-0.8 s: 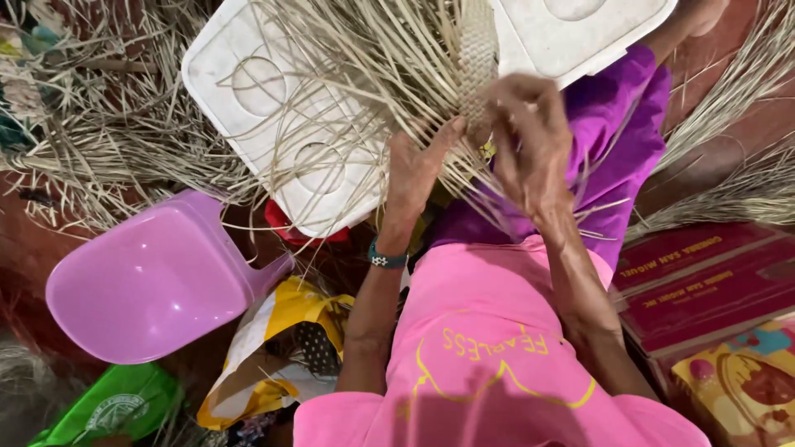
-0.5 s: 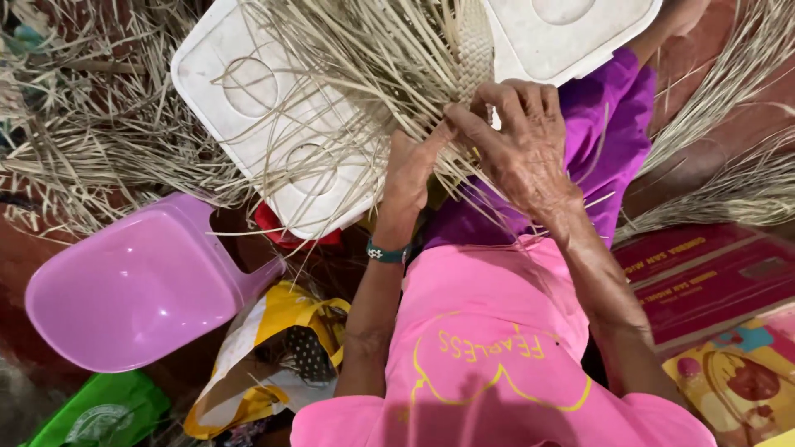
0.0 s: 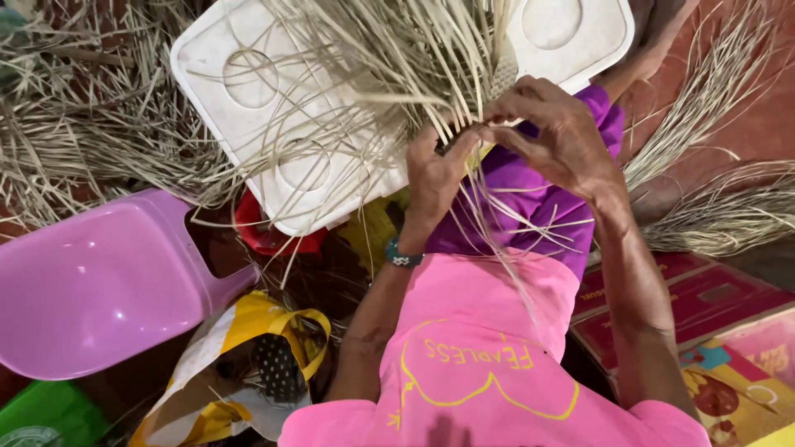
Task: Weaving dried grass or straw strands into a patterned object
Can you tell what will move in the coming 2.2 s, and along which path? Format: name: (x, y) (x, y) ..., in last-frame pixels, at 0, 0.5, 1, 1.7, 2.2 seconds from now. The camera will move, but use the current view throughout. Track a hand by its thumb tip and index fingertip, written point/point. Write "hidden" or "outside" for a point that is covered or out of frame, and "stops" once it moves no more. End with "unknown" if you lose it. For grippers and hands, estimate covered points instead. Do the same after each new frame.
partly woven straw piece with loose strands: (457, 72) (440, 85) (430, 111) (445, 117) (456, 115)
left hand: (475, 132)/(450, 129) (432, 163)/(447, 134) (426, 218)/(427, 210) (435, 177)/(438, 162) (451, 178)/(455, 166)
right hand: (487, 129)/(485, 114) (394, 320)/(383, 318) (448, 133)/(444, 121) (485, 134)/(475, 128) (503, 155)/(479, 135)

